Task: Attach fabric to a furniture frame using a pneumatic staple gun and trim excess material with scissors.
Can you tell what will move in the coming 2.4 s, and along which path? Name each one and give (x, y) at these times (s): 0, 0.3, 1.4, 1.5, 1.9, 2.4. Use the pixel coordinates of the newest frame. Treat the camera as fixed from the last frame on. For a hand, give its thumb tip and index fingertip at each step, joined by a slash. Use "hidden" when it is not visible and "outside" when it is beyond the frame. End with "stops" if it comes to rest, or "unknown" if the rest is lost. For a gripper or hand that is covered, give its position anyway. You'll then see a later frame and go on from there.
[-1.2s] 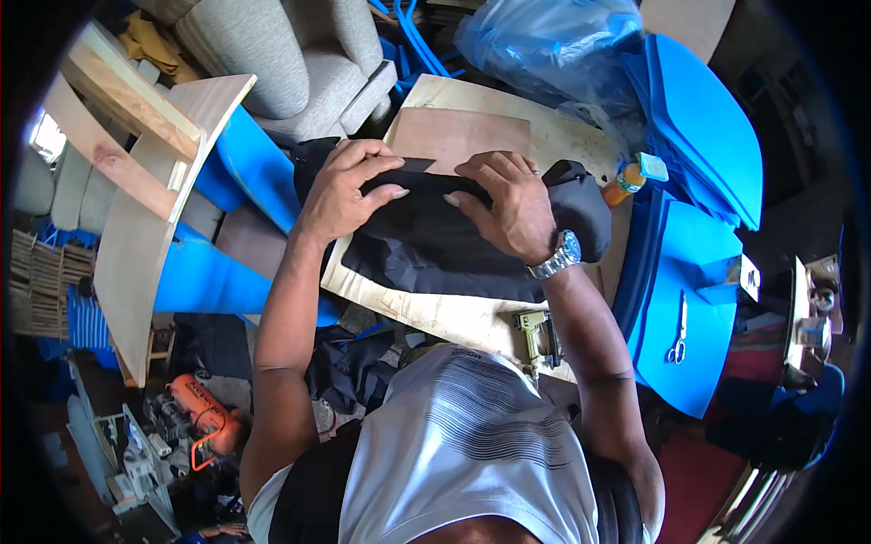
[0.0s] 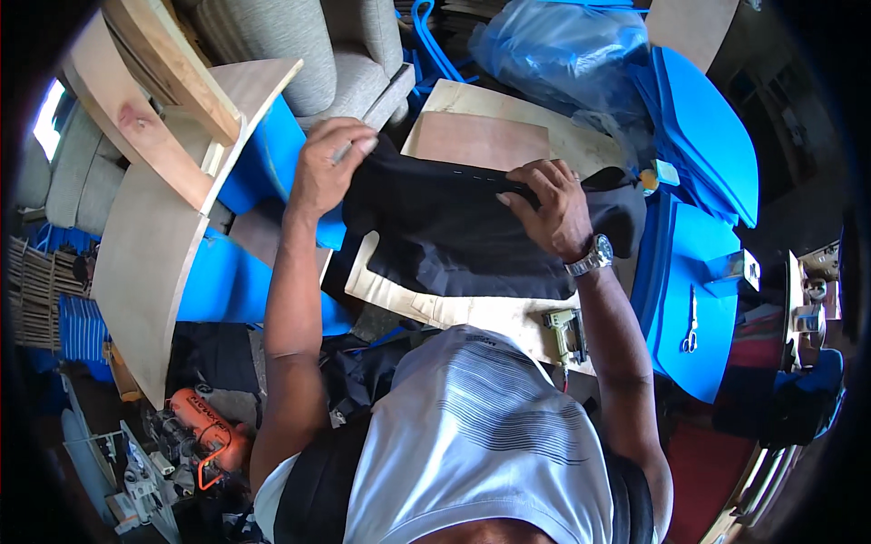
black fabric: (463, 224) (430, 223) (400, 223) (393, 224) (403, 237) (490, 247)
left hand: (370, 143)/(374, 132) (380, 169)/(384, 149) (359, 159)/(362, 149) (361, 162)/(366, 152) (376, 159)/(365, 157) (518, 201)/(526, 185)
right hand: (509, 197)/(515, 178) (420, 184)/(427, 166) (383, 179)/(392, 164) (380, 175)/(391, 165) (389, 192)/(403, 176) (531, 218)/(543, 191)

